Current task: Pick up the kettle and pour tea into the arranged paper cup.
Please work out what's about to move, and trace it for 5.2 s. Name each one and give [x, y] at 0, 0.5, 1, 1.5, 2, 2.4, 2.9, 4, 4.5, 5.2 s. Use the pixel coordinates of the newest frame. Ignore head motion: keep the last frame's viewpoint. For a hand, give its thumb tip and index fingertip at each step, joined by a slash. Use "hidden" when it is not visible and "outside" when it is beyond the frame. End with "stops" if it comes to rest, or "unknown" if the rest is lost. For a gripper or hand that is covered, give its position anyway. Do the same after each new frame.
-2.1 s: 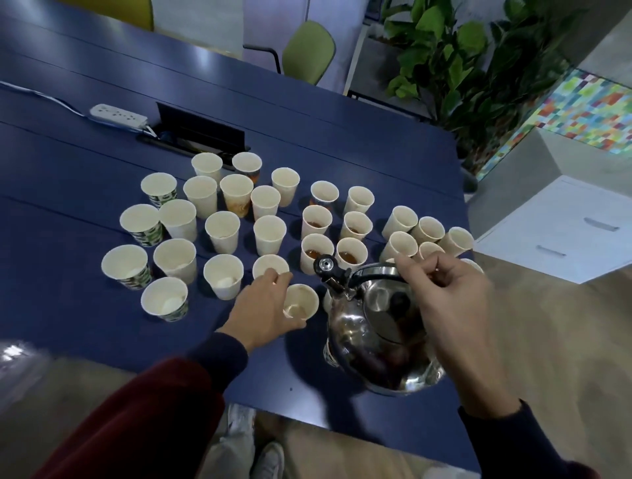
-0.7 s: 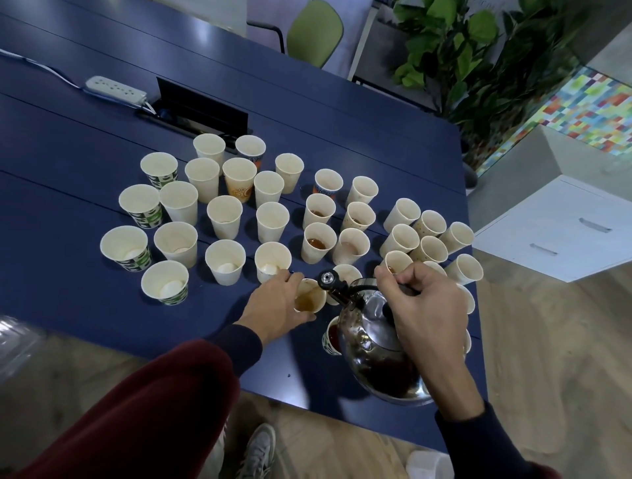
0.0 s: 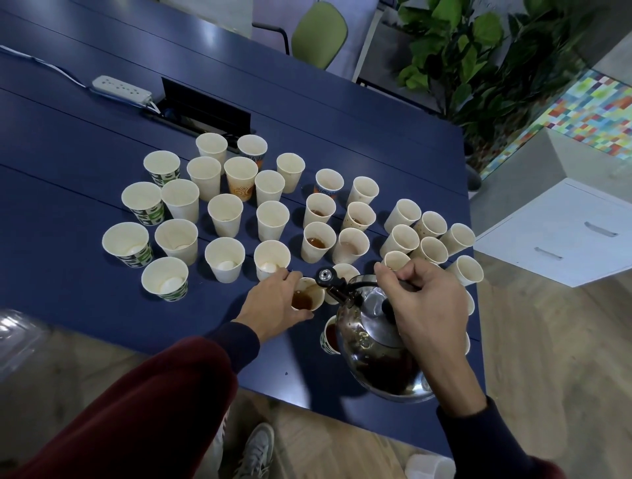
stainless steel kettle with black handle: [386, 338] [372, 309] [339, 269] [331, 268] [333, 271] [331, 242] [340, 206] [337, 203] [336, 201] [325, 174]
left hand: [316, 312]/[302, 279] [278, 276]/[271, 254] [275, 269]/[264, 241] [275, 273]/[267, 238] [275, 274]/[268, 240] [273, 228]/[261, 209] [278, 219]/[265, 196] [279, 222]/[267, 204] [278, 223]/[268, 203] [273, 195]/[256, 177]
right hand: [381, 262]/[396, 291] [399, 229]/[403, 264] [338, 198]/[347, 226] [326, 200]/[337, 226] [338, 201]/[350, 229] [356, 165]/[366, 201] [337, 138]/[350, 164] [325, 143]/[334, 162] [325, 141]/[335, 160] [344, 112]/[354, 142]

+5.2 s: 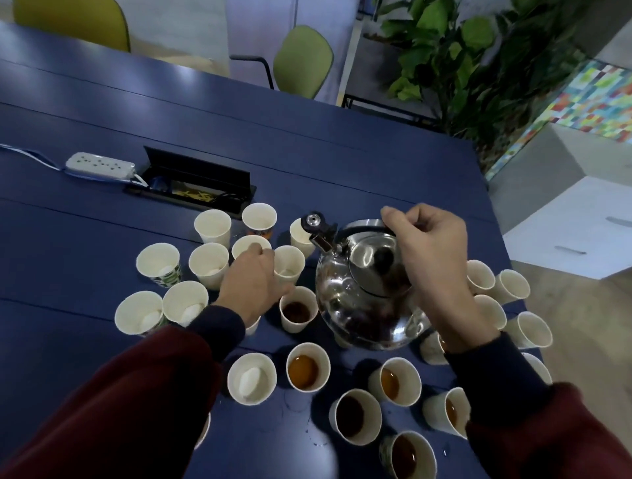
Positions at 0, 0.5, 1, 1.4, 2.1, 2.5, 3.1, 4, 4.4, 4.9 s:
stainless steel kettle with black handle: [373, 286] [355, 278] [359, 263] [357, 270] [361, 272] [357, 268] [378, 228] [371, 223] [373, 224] [368, 221]
left hand: [296, 286]/[271, 264] [291, 270]/[270, 240] [294, 275]/[274, 251] [300, 272]/[282, 254] [301, 279]/[283, 257] [301, 276]/[285, 257] [309, 237]/[292, 224] [310, 235]/[292, 223] [310, 235]/[292, 222] [292, 227]/[274, 218]
right hand: [388, 206]/[404, 241] [356, 200]/[371, 229] [346, 191]/[358, 216] [342, 199]/[354, 223] [343, 202]/[354, 226] [354, 196]/[368, 223] [373, 160]/[385, 186] [352, 162]/[363, 182] [353, 163]/[364, 183] [366, 146]/[376, 176]

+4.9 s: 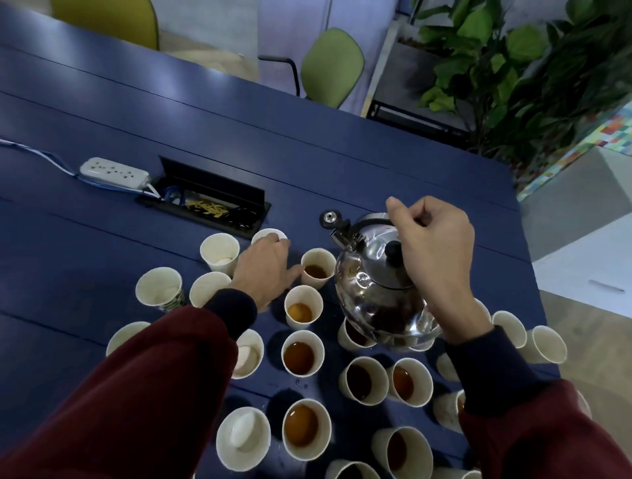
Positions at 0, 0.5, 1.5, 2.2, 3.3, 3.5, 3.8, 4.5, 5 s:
stainless steel kettle with black handle: [390, 283] [334, 264] [318, 254] [310, 251] [103, 297] [79, 280] [78, 280] [117, 265] [126, 269]
left hand: [303, 263]/[285, 249] [267, 253]/[249, 240] [272, 257]/[255, 238] [262, 230]/[244, 216] [108, 177]/[123, 222] [114, 172]/[112, 210] [150, 192]/[136, 220] [199, 213]/[186, 227] [214, 226]/[197, 239]
right hand: [396, 195]/[405, 231] [336, 176]/[345, 212] [299, 181]/[309, 204] [320, 166]/[328, 205] [241, 288]/[257, 276] [233, 311]/[262, 277] [229, 310]/[266, 279] [231, 293]/[264, 266] [235, 299]/[264, 274]

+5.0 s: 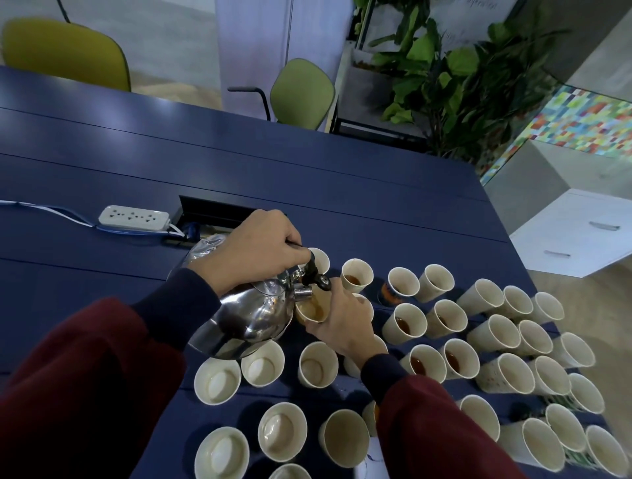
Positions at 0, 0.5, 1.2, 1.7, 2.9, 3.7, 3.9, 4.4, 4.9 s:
stainless steel kettle with black handle: [240, 301] [238, 303] [233, 320] [233, 388] [249, 392] [254, 400] [253, 413] [231, 475] outside
left hand: [309, 251]/[293, 265] [302, 245]/[290, 259] [286, 246]/[277, 265] [306, 304]/[283, 320] [319, 316]/[289, 320] [327, 327]/[299, 330] [317, 324]/[296, 329] [312, 366]/[292, 389] [327, 431]/[328, 440]
right hand: [305, 316]/[326, 289] [299, 319]/[323, 292] [307, 326]/[334, 293] [299, 390]/[318, 341] [309, 375]/[325, 349] [309, 380]/[327, 350] [312, 383]/[333, 339] [334, 472]/[331, 394] [329, 469]/[340, 417]

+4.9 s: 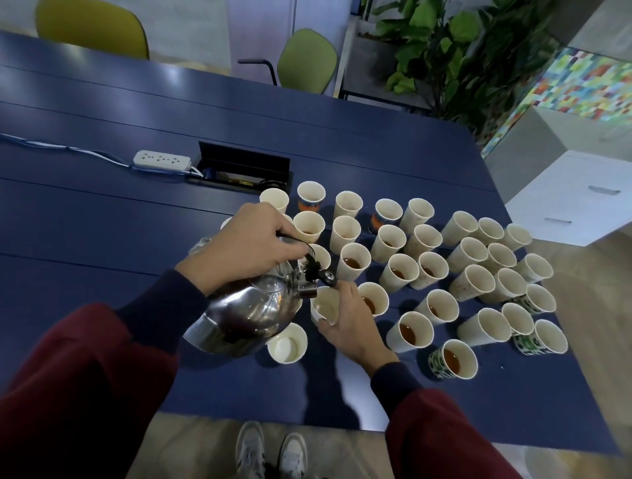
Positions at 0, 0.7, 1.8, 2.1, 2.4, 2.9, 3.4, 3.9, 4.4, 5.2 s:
stainless steel kettle with black handle: [243, 299] [270, 309] [270, 311] [279, 315] [301, 313] [382, 277] [387, 310] [378, 336] [383, 344] [380, 354]
left hand: [309, 244]/[310, 251] [330, 260]/[309, 270] [336, 263]/[315, 274] [337, 253]/[326, 265] [333, 222]/[330, 245] [401, 186]/[396, 216] [273, 288]/[280, 288] [315, 360]/[277, 324] [309, 362]/[282, 327] [310, 363]/[283, 334]
right hand: [318, 320]/[327, 288] [329, 325]/[340, 297] [321, 336]/[337, 297] [324, 332]/[342, 291] [369, 256]/[370, 272] [389, 207]/[364, 221] [396, 237]/[402, 273] [357, 272]/[375, 292] [340, 286]/[359, 298] [348, 290]/[374, 311]

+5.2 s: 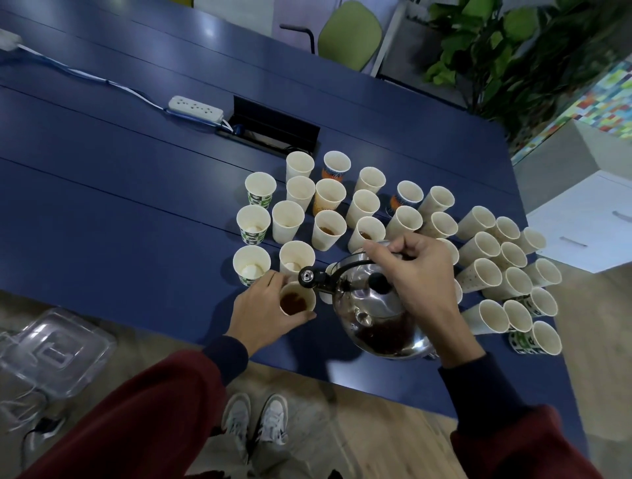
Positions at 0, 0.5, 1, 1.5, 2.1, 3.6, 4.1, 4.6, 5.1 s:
stainless steel kettle with black handle: [386, 303] [387, 267] [392, 237] [394, 236] [394, 236] [362, 192] [363, 197] [359, 185] [369, 158]
left hand: [314, 312]/[292, 283] [305, 270]/[285, 238] [308, 266]/[292, 237] [309, 269]/[293, 240] [312, 269]/[294, 239] [297, 232]/[295, 204] [296, 232]/[295, 205] [297, 183]/[295, 166] [307, 193]/[297, 175]
right hand: [366, 240]/[387, 264] [382, 191]/[399, 223] [358, 176]/[375, 199] [353, 180]/[369, 202] [362, 179]/[379, 199] [338, 143]/[345, 161] [342, 145]/[351, 164] [365, 128]/[375, 151] [350, 107]/[359, 129]

